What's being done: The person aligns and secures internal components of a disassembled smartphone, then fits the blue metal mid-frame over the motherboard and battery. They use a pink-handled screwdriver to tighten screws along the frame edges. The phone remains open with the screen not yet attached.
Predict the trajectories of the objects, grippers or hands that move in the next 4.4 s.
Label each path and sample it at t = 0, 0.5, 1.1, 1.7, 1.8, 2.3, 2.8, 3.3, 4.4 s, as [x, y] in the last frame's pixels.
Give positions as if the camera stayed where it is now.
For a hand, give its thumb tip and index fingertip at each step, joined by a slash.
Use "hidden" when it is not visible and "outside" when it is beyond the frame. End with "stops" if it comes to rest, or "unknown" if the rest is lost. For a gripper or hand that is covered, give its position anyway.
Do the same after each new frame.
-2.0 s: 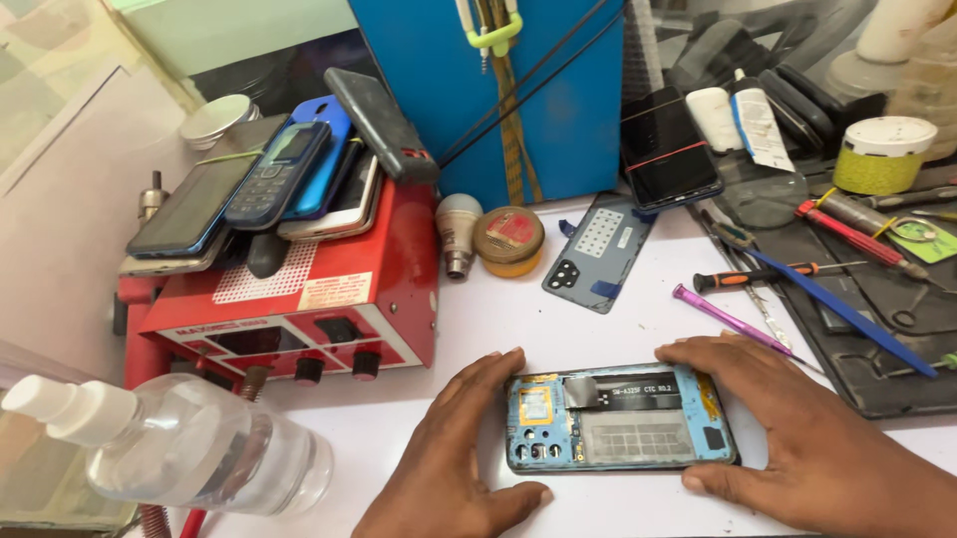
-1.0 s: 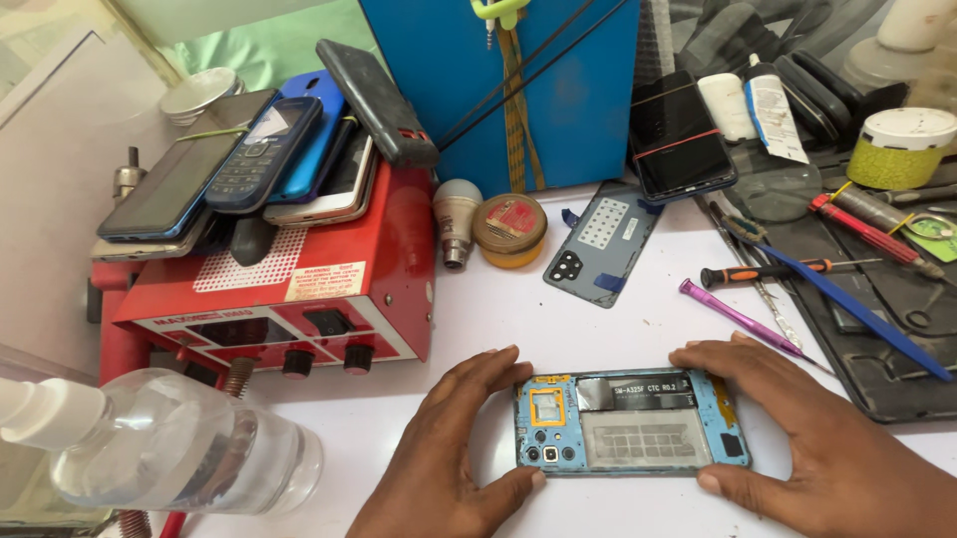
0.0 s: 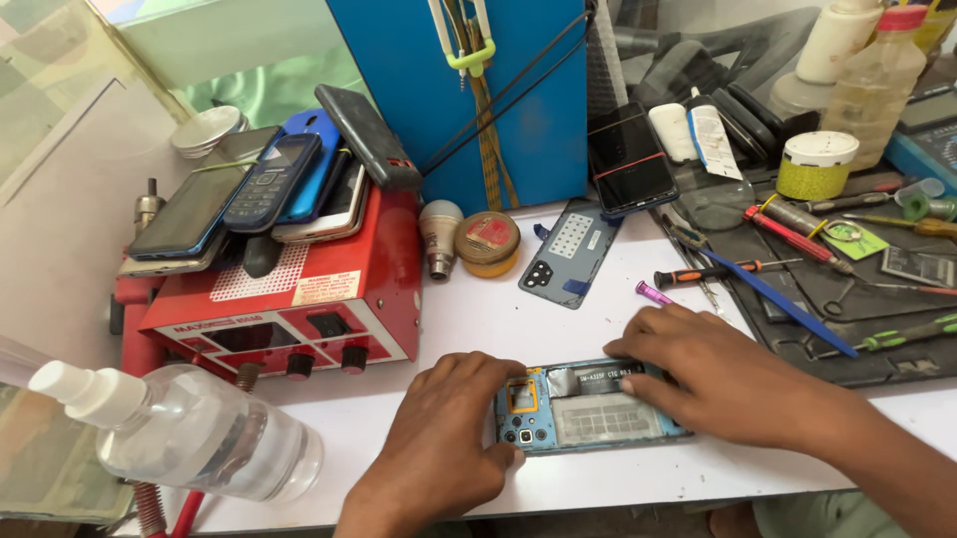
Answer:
opened smartphone with blue mid-frame: [595, 405] [592, 406] [584, 412] [586, 408] [582, 407] [586, 422] [589, 450] [606, 454] [600, 443]
left hand: [507, 455]/[518, 375] [503, 460]/[518, 383] [507, 458]/[519, 394] [511, 446]/[521, 375] [513, 446]/[516, 375] [526, 484]/[513, 408] [552, 460]/[554, 442] [549, 469]/[548, 457] [528, 456]/[529, 444]
right hand: [626, 394]/[613, 352] [604, 417]/[587, 350] [561, 467]/[540, 369] [564, 467]/[537, 363] [568, 466]/[532, 364] [606, 407]/[595, 387] [615, 457]/[617, 434] [668, 460]/[662, 432] [700, 442]/[681, 411]

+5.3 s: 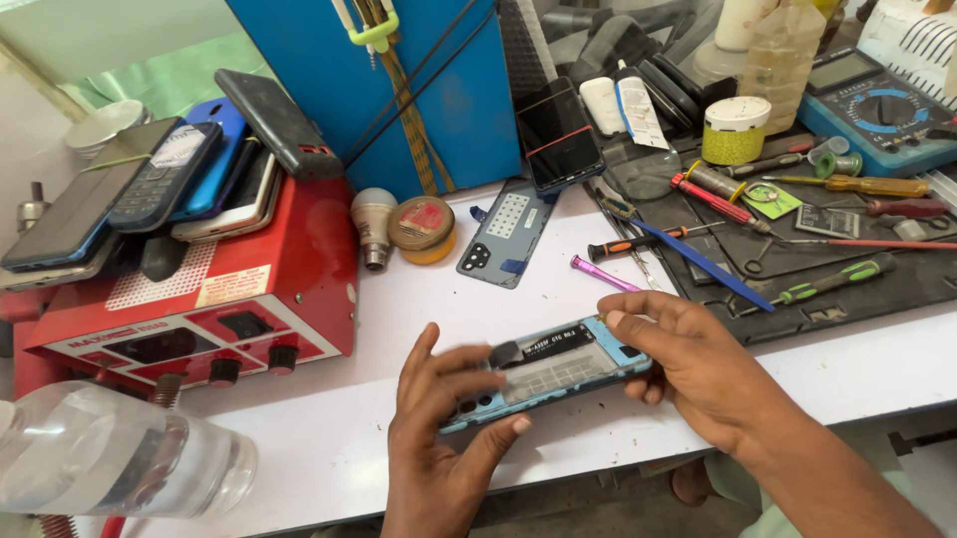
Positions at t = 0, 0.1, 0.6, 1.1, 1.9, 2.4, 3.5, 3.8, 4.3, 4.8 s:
opened smartphone with blue mid-frame: [547, 371] [552, 378] [535, 389] [562, 377] [536, 379] [530, 389] [517, 362] [516, 358] [546, 359] [531, 360]
left hand: [532, 421]/[502, 380] [532, 424]/[513, 403] [514, 412]/[500, 394] [547, 387]/[545, 371] [584, 384]/[584, 356] [600, 389]/[589, 367] [558, 366]/[568, 352] [551, 366]/[563, 356] [524, 371]/[525, 346] [513, 373]/[516, 356]
right hand: [618, 316]/[600, 321] [627, 319]/[606, 334] [611, 375]/[599, 350] [609, 383]/[603, 358] [622, 381]/[618, 352] [622, 395]/[626, 370] [598, 362]/[592, 338] [599, 355]/[589, 333] [597, 367]/[595, 349] [550, 371]/[548, 352]

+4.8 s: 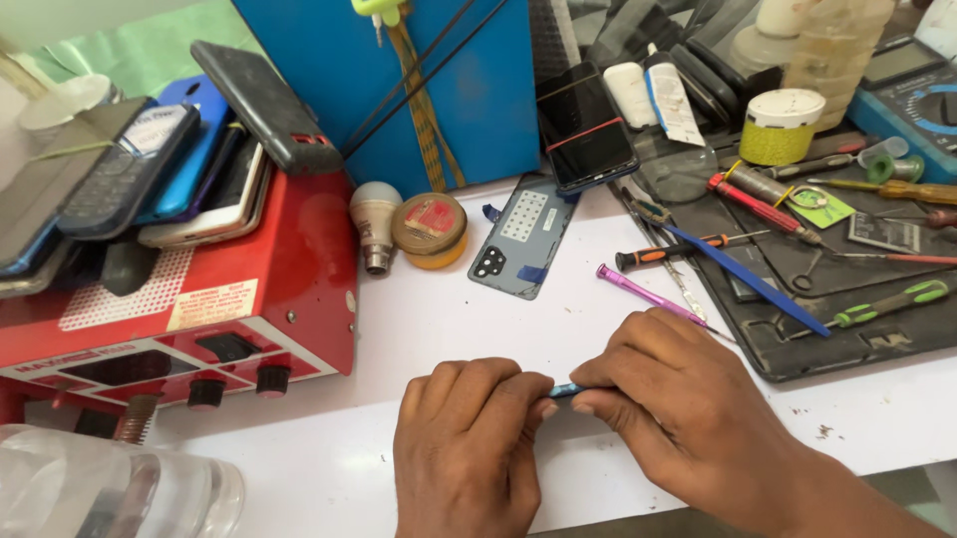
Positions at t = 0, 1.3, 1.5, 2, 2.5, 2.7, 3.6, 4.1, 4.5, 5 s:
opened smartphone with blue mid-frame: [559, 392] [515, 410] [545, 402] [648, 401] [635, 388] [575, 352] [592, 386] [601, 390] [586, 390] [508, 392]
left hand: [538, 404]/[542, 386] [489, 434]/[456, 390] [495, 440]/[471, 400] [576, 455]/[550, 421] [569, 415]/[550, 405] [486, 383]/[483, 373] [470, 359]/[471, 375] [497, 392]/[466, 368] [488, 394]/[499, 375] [397, 375]/[418, 372]
right hand: [582, 406]/[579, 383] [563, 423]/[554, 392] [617, 401]/[611, 373] [734, 373]/[721, 340] [703, 383]/[690, 347] [639, 378]/[635, 293] [646, 432]/[621, 371] [664, 433]/[635, 375] [661, 395]/[633, 386] [637, 400]/[629, 450]

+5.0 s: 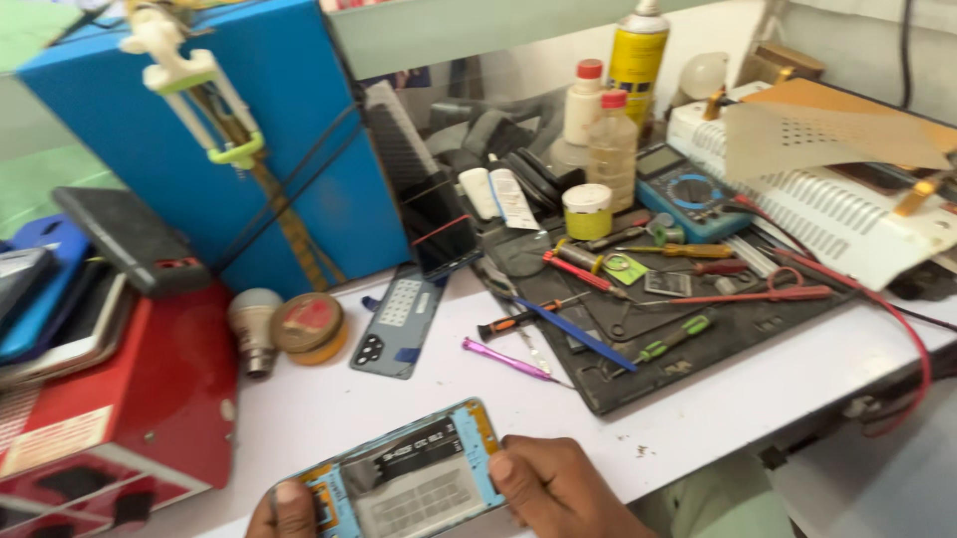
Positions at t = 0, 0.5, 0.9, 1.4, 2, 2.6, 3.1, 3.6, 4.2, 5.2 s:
opened smartphone with blue mid-frame: [401, 474] [392, 453] [395, 470] [412, 464] [439, 470] [435, 476] [450, 476] [459, 472] [449, 480] [427, 467]
right hand: [501, 455]/[507, 505] [498, 373]/[489, 419] [486, 327]/[485, 392] [492, 317]/[499, 385] [484, 314]/[495, 383] [519, 480]/[501, 422] [539, 469]/[531, 424] [543, 477]/[540, 425] [538, 497]/[536, 459] [527, 490]/[525, 466]

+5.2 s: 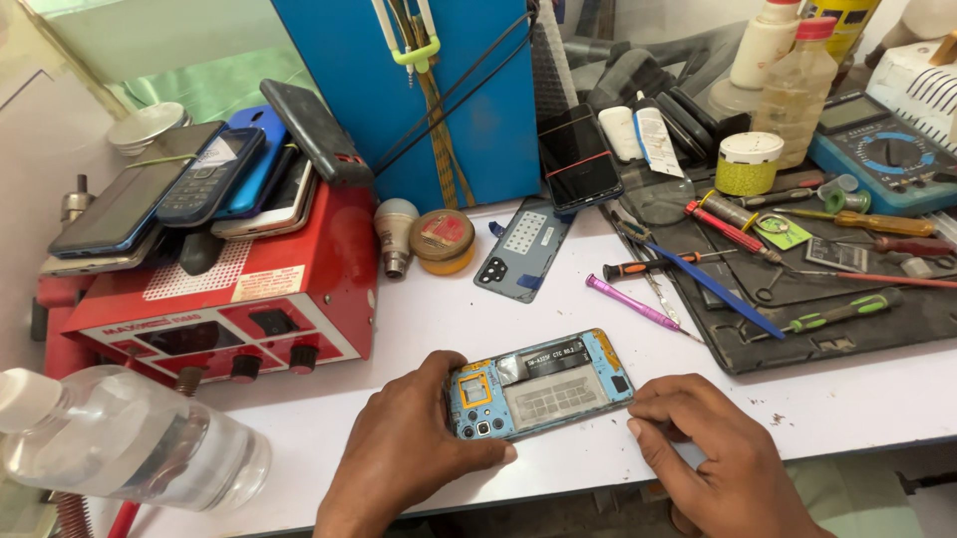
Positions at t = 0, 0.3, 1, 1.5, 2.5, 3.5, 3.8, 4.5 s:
blue-handled brush: [707, 284] [707, 284] [707, 284] [707, 284] [703, 273] [697, 226] [712, 240] [752, 276]
translucent greenish oval lid: [659, 200] [659, 200] [659, 200] [659, 200] [659, 200] [659, 200] [642, 193] [708, 188]
left hand: [514, 460]/[460, 372] [538, 460]/[474, 347] [545, 442]/[513, 378] [538, 445]/[486, 344] [520, 442]/[472, 330] stops
right hand: [634, 432]/[633, 410] [632, 433]/[648, 440] [639, 433]/[631, 410] [641, 413]/[628, 373] [731, 293]/[750, 277] [710, 250]/[733, 229] [632, 215]/[672, 189] [736, 193]/[753, 177]

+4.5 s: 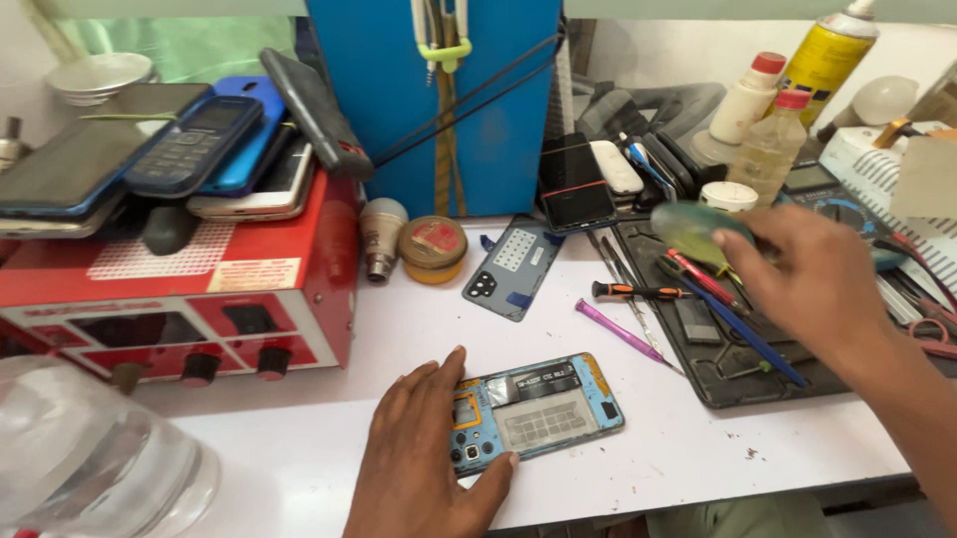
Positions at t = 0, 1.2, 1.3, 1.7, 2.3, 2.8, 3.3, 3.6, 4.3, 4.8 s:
pink-handled screwdriver: [625, 333] [625, 333] [625, 333] [625, 333] [625, 333] [625, 333] [625, 333] [625, 333] [700, 344] [665, 374]
translucent greenish oval lid: [700, 232] hidden hidden hidden [773, 330] stops
right hand: [722, 240]/[736, 227] [631, 230]/[626, 227] [631, 231]/[628, 226] [628, 216]/[644, 230] [628, 445]/[619, 436] [644, 446]/[621, 430] [648, 462]/[615, 434] [665, 402]/[659, 372] [676, 369]/[672, 359] [642, 412]/[649, 390]

